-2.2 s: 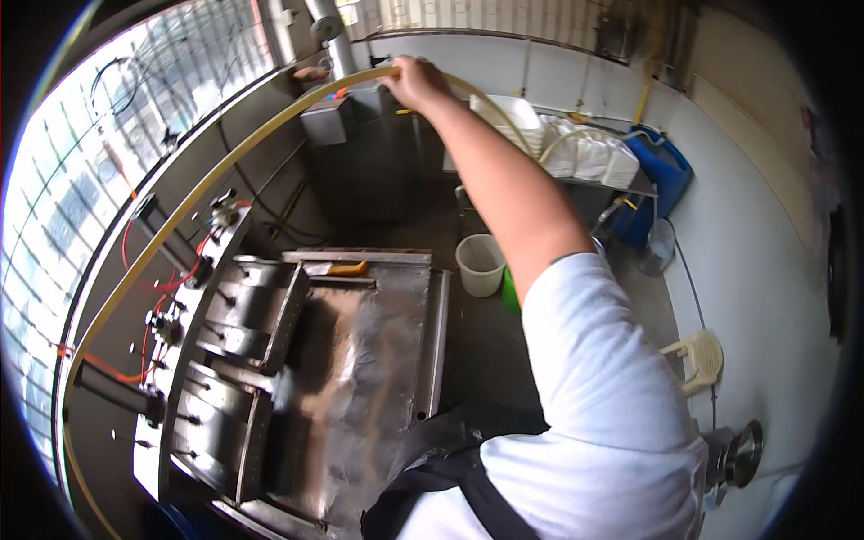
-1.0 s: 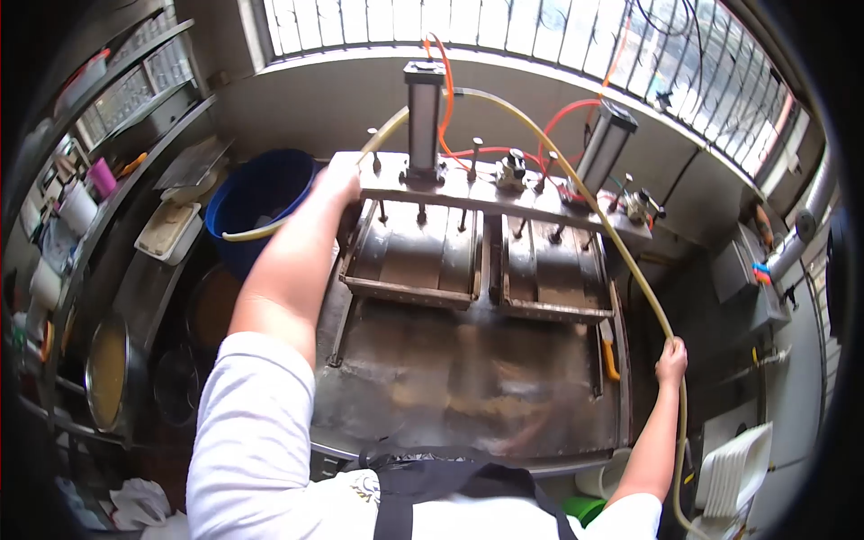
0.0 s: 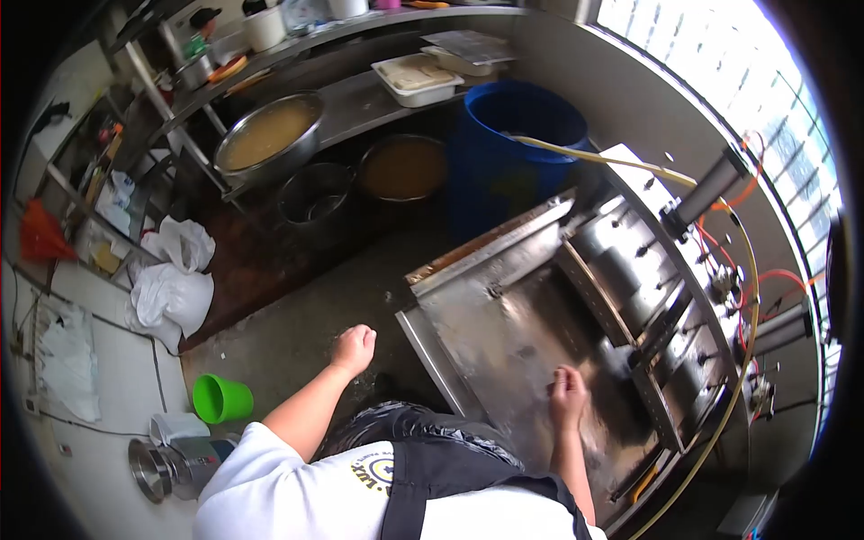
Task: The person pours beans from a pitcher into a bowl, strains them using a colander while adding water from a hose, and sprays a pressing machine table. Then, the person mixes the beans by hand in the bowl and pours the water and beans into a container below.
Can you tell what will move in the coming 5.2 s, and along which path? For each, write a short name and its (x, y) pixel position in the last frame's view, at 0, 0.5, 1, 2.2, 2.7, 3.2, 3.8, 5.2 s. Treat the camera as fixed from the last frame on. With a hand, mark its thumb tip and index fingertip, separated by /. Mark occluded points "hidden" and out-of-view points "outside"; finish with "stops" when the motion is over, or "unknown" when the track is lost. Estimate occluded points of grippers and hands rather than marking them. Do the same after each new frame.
left hand: (373, 332)/(370, 334) (247, 373)/(239, 378) (276, 283)/(270, 277) (273, 144)/(265, 151) (275, 144)/(266, 151) (274, 145)/(266, 150) (282, 149)/(274, 156) (279, 153)/(269, 162)
right hand: (560, 372)/(557, 369) (418, 322)/(424, 320) (423, 237)/(430, 234) (429, 241)/(436, 245) (428, 241)/(435, 244) (429, 247)/(438, 249) (388, 223)/(394, 229) (337, 255)/(337, 256)

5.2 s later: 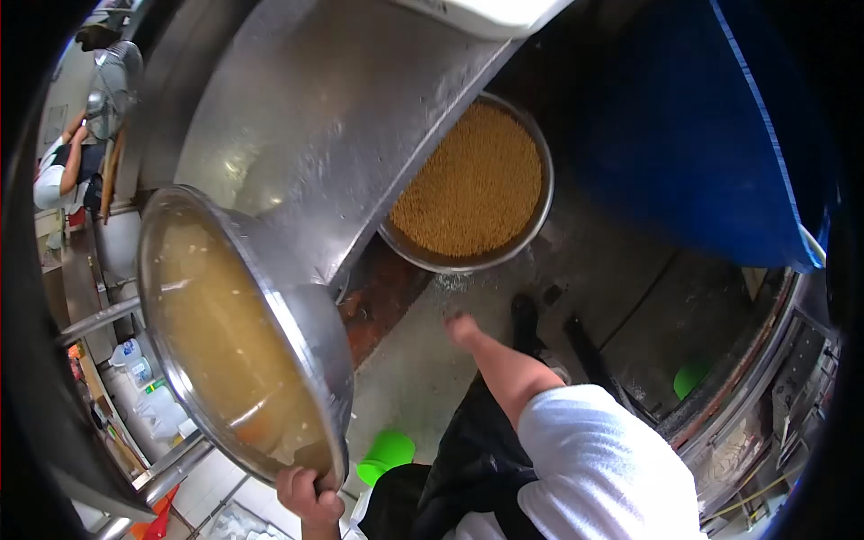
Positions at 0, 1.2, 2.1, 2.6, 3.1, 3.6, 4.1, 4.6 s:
left hand: (329, 490)/(316, 476) (251, 425)/(211, 395) (232, 320)/(243, 315) (238, 346)/(252, 321) (226, 351)/(250, 342) (190, 370)/(212, 341) (246, 391)/(256, 387) (264, 378)/(273, 358)
right hand: (451, 328)/(449, 325) (237, 409)/(192, 333) (209, 353)/(239, 289) (213, 357)/(249, 311) (190, 380)/(230, 341) (190, 361)/(207, 336) (269, 366)/(286, 340) (291, 334)/(303, 312)

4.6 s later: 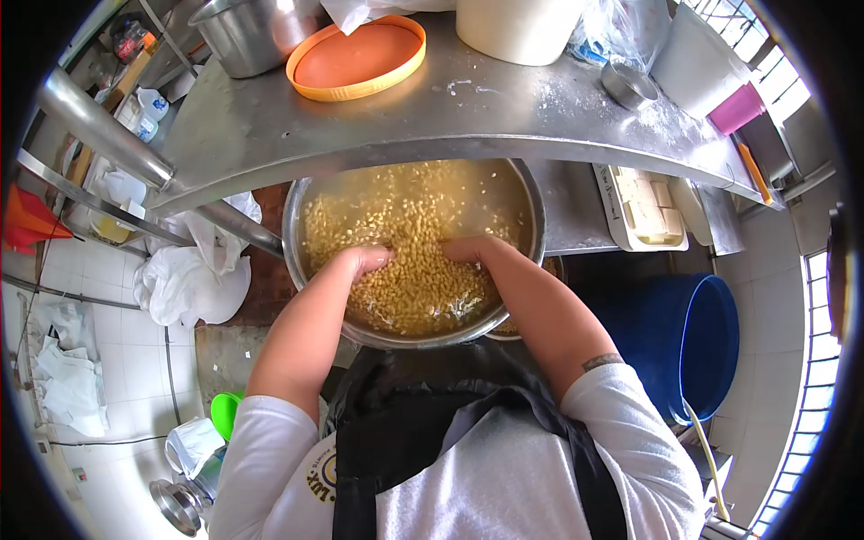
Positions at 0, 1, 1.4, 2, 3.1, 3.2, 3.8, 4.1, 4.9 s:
left hand: (397, 256)/(385, 253) (410, 256)/(404, 245) (397, 307)/(384, 287) (396, 289)/(384, 267) (394, 296)/(376, 281) (393, 293)/(377, 276) (394, 271)/(399, 254) (407, 269)/(403, 245) (398, 266)/(397, 263)
right hand: (437, 255)/(438, 252) (422, 226)/(425, 216) (419, 178)/(415, 151) (420, 187)/(418, 171) (406, 254)/(412, 254) (407, 249)/(414, 252) (407, 232)/(404, 251) (419, 222)/(419, 217) (465, 247)/(467, 239)

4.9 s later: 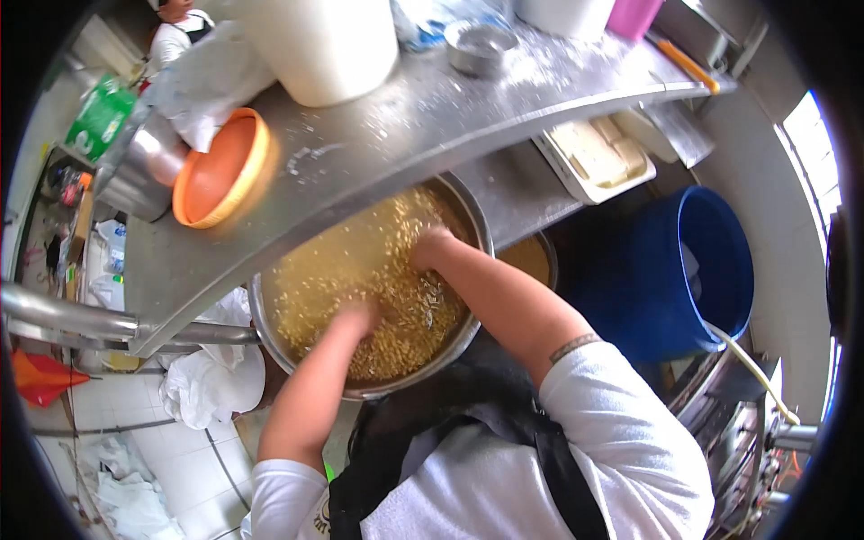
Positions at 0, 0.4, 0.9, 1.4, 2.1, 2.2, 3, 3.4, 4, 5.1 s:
left hand: (372, 312)/(371, 308) (331, 270)/(328, 270) (333, 270)/(332, 270) (359, 289)/(355, 291) (401, 358)/(417, 316) (395, 349)/(414, 317) (348, 290)/(341, 276) (382, 292)/(368, 272) (341, 286)/(340, 286) (362, 314)/(354, 297)
right hand: (422, 272)/(423, 262) (412, 290)/(417, 282) (387, 302)/(394, 295) (378, 301)/(393, 291) (431, 316)/(420, 295) (431, 318)/(425, 300) (401, 306)/(397, 290) (427, 245)/(374, 255) (390, 305)/(373, 284) (589, 409)/(609, 388)

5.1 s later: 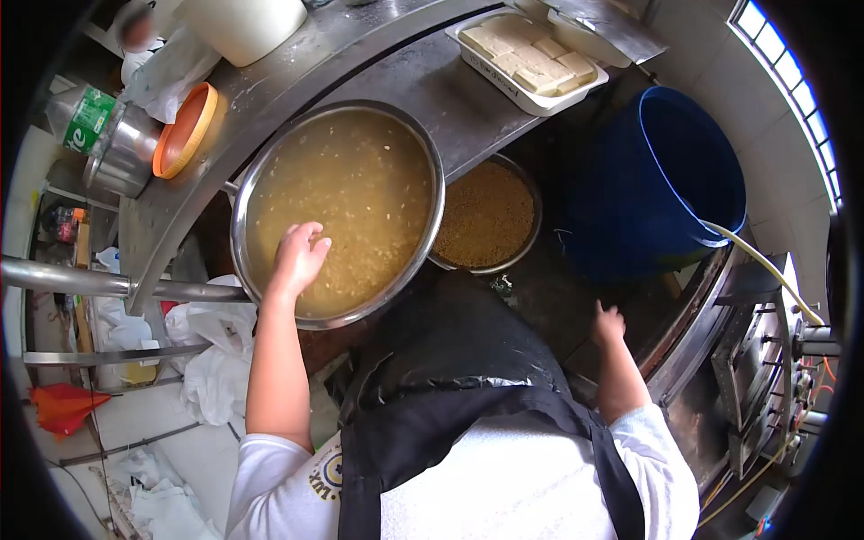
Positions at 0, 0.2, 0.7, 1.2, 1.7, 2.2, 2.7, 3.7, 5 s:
large steel bowl of soaked beans: (337, 213) (337, 213) (337, 213) (337, 213) (337, 213) (337, 213) (337, 213) (337, 213) (363, 224)
left hand: (326, 241)/(318, 229) (338, 258)/(330, 249) (328, 249)/(327, 255) (311, 273)/(307, 269) (307, 286)/(305, 288) (261, 238)/(248, 230) (275, 245)/(249, 226) (356, 195)/(349, 183) (247, 231)/(264, 234)
right hand: (590, 324)/(609, 300) (594, 346)/(609, 336) (595, 309)/(594, 307) (588, 314)/(592, 310) (569, 331)/(575, 325) (548, 299)/(553, 292) (407, 185)/(399, 156) (392, 202)/(393, 176) (467, 176)/(474, 185)

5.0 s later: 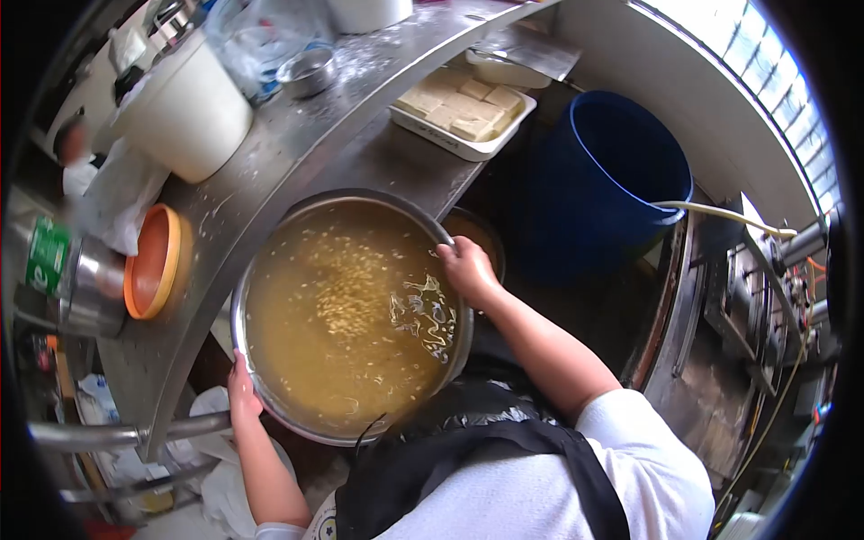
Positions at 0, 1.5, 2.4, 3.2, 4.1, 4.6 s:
large steel bowl of soaked beans: (351, 317) (519, 321) (507, 323) (506, 336) (504, 332) (501, 327)
left hand: (235, 349)/(251, 348) (420, 327)/(428, 339) (415, 316)/(422, 330) (415, 323)/(418, 339) (420, 334)/(417, 347) (420, 341)/(419, 353)
right hand: (441, 246)/(449, 251) (607, 286)/(605, 294) (587, 289)/(589, 299) (582, 302)/(589, 305) (578, 299)/(584, 294) (574, 290)/(577, 287)

